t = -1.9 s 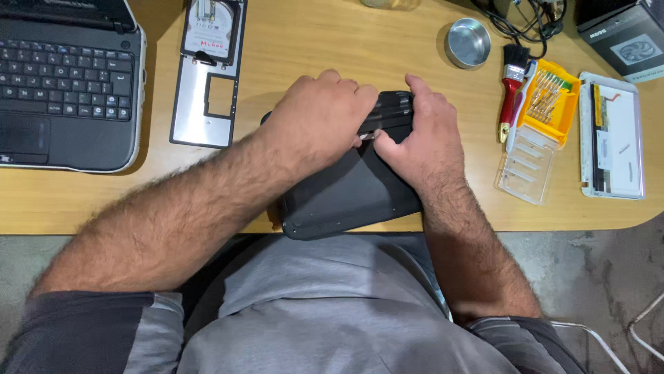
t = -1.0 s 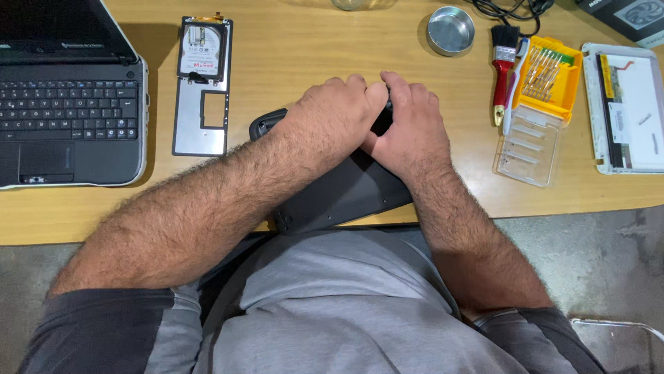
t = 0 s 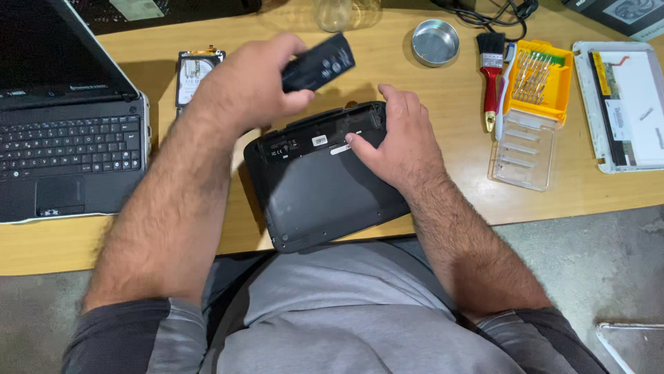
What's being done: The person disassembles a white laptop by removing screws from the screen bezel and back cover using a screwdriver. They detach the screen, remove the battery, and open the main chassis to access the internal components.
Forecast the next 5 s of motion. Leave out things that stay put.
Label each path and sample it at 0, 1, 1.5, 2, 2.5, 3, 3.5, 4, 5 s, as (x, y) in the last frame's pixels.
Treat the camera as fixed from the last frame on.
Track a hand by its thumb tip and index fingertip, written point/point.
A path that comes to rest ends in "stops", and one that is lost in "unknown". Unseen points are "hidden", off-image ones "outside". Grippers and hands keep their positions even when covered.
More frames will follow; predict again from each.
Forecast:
small laptop with black shell and white interior: (327, 177) (334, 177) (331, 176) (341, 177) (338, 183) stops
black laptop battery: (296, 75) (294, 26) (294, 22) (294, 19) (294, 19) (294, 19) (294, 19) (294, 19) (323, 15)
clear drinking glass: (333, 15) (333, 15) (333, 15) outside (432, 70) outside outside outside outside
orange-red screwdriver: hidden hidden hidden hidden hidden (428, 124) (428, 124) (428, 124) (419, 104)
left hand: (305, 98)/(304, 63) (287, 44)/(302, 14) (298, 44)/(307, 5) (391, 31)/outside (411, 94)/(450, 32) (348, 136)/(345, 92) (246, 120)/(239, 120) (268, 78)/(260, 55) (314, 48)/(312, 26)
right hand: (351, 137)/(381, 89) (356, 142)/(375, 101) (360, 136)/(379, 96) (363, 127)/(391, 90) (411, 94)/(485, 16) outside outside outside (415, 110)/(405, 88)

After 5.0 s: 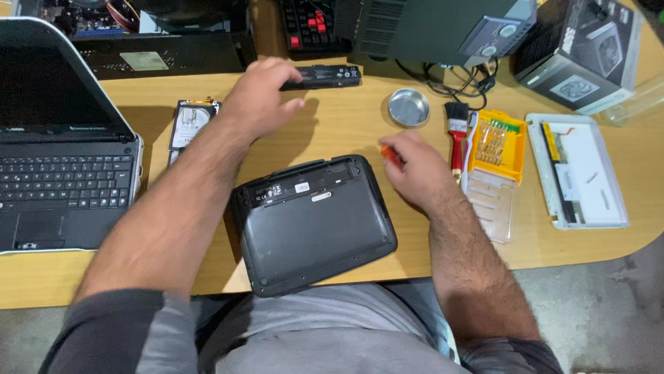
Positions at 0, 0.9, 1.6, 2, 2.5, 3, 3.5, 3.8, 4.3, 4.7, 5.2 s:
small laptop with black shell and white interior: (313, 223) (314, 222) (318, 232) (320, 231) (318, 229) (316, 234) (323, 239) (326, 237) (257, 168) (257, 179) (282, 206)
left hand: (301, 105)/(300, 86) (281, 178)/(289, 162) (283, 170)/(300, 172) (286, 183)/(292, 178) (283, 172)/(290, 176) (284, 174)/(293, 177) (323, 311)/(360, 233) (341, 305)/(369, 224) (280, 240)/(271, 177) (284, 243)/(265, 197) (282, 260)/(272, 228)
right hand: (390, 162)/(381, 143) (387, 144)/(383, 137) (393, 157)/(395, 140) (398, 148)/(400, 130) (381, 156)/(383, 139) (381, 161)/(386, 136) (377, 156)/(385, 136) (383, 144)/(392, 125) (356, 259)/(337, 155) (338, 268)/(309, 187) (412, 177)/(365, 156)

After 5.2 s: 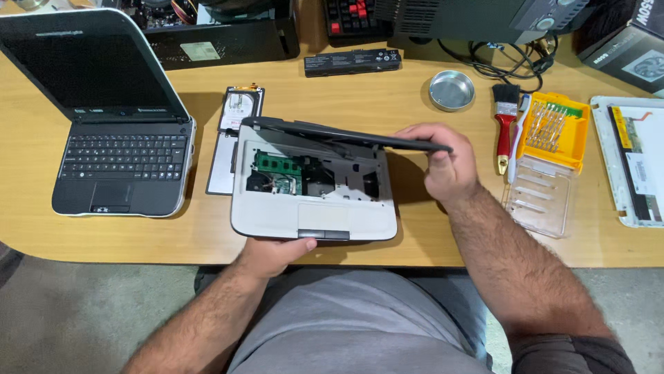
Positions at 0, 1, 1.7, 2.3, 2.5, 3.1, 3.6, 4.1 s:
small laptop with black shell and white interior: (314, 187) (330, 184) (334, 187) (333, 190) (332, 188) (330, 191) stops
left hand: (313, 242)/(305, 211) (302, 237)/(303, 250) (323, 251)/(328, 218) (335, 253)/(333, 211) (336, 255)/(336, 202) (335, 255)/(337, 202) (332, 252)/(337, 203) (331, 253)/(335, 207)
right hand: (447, 156)/(399, 139) (422, 56)/(423, 90) (423, 63)/(421, 97) (420, 113)/(440, 84) (381, 211)/(380, 192) (371, 255)/(368, 217) (376, 260)/(373, 207) (391, 268)/(391, 218)

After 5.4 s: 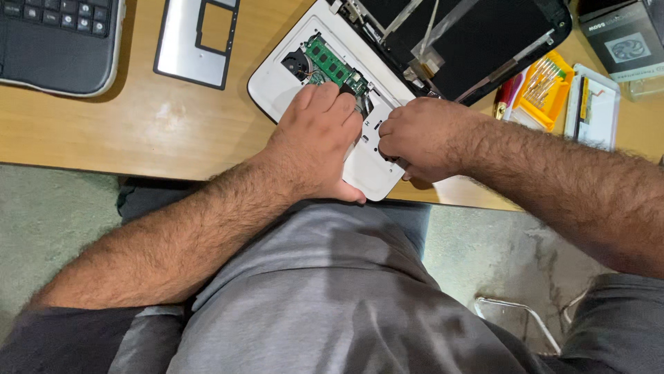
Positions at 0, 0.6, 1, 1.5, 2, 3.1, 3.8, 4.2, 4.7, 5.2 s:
small laptop with black shell and white interior: (348, 93) (346, 97) (351, 91) (353, 91) (352, 99) (350, 102) (396, 103) (428, 107) (418, 111) (396, 120)
left hand: (366, 198)/(343, 132) (361, 200)/(342, 131) (356, 198)/(344, 127) (358, 198)/(344, 126) (360, 204)/(343, 137) (359, 203)/(360, 133) (392, 205)/(420, 158) (422, 202)/(452, 153) (443, 198)/(439, 170) (437, 202)/(446, 158)
right hand: (408, 177)/(404, 155) (404, 162)/(404, 156) (404, 161)/(405, 153) (403, 160)/(403, 154) (404, 168)/(402, 162) (389, 192)/(402, 167) (426, 200)/(465, 176) (438, 199)/(438, 138) (435, 185)/(428, 143) (434, 172)/(425, 130)

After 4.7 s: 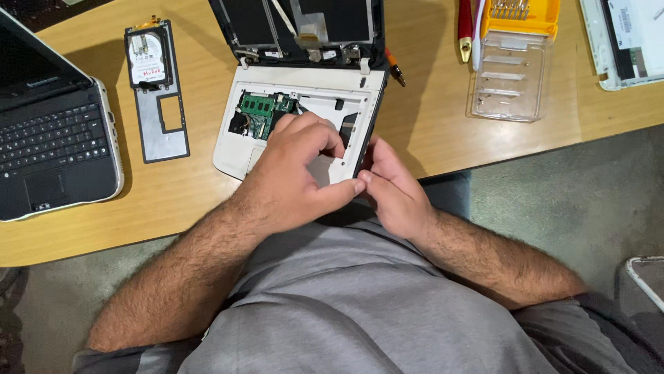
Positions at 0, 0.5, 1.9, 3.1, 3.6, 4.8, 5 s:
small laptop with black shell and white interior: (301, 116) (293, 131) (281, 164) (287, 143) (291, 149) (291, 138) (285, 127)
left hand: (358, 186)/(339, 161) (358, 191)/(344, 147) (351, 248)/(325, 228) (317, 242)/(313, 224) (322, 251)/(311, 233) (275, 237)/(280, 196) (267, 226)/(279, 190)
right hand: (360, 172)/(347, 133) (365, 158)/(355, 118) (361, 217)/(356, 197) (332, 230)/(332, 194) (341, 230)/(342, 182) (383, 160)/(370, 122) (381, 152)/(362, 143)

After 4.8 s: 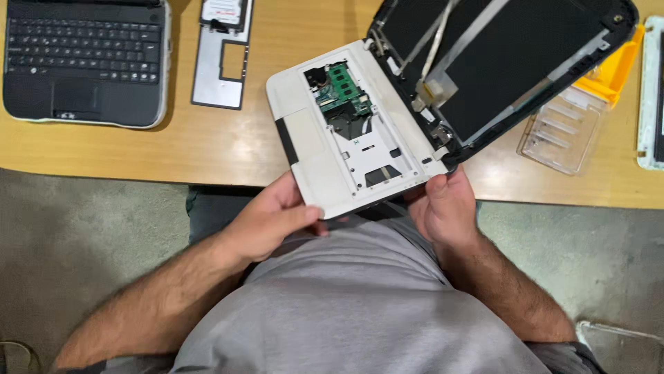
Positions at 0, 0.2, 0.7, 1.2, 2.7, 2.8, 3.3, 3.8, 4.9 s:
small laptop with black shell and white interior: (361, 125) (360, 113) (351, 107) (369, 95) (363, 92) (361, 92) (363, 92) (370, 85) (372, 92)
left hand: (324, 215)/(333, 177) (324, 203)/(340, 172) (338, 203)/(342, 175) (361, 198)/(343, 124) (361, 218)/(353, 189) (353, 198)/(356, 191) (367, 180)/(360, 192) (372, 195)/(361, 189) (380, 224)/(357, 206)
right hand: (441, 173)/(432, 133) (440, 164)/(417, 151) (367, 212)/(372, 183) (367, 195)/(378, 173) (372, 217)/(386, 185) (375, 218)/(388, 185) (384, 217)/(396, 183) (374, 210)/(382, 186) (382, 209)/(384, 191)

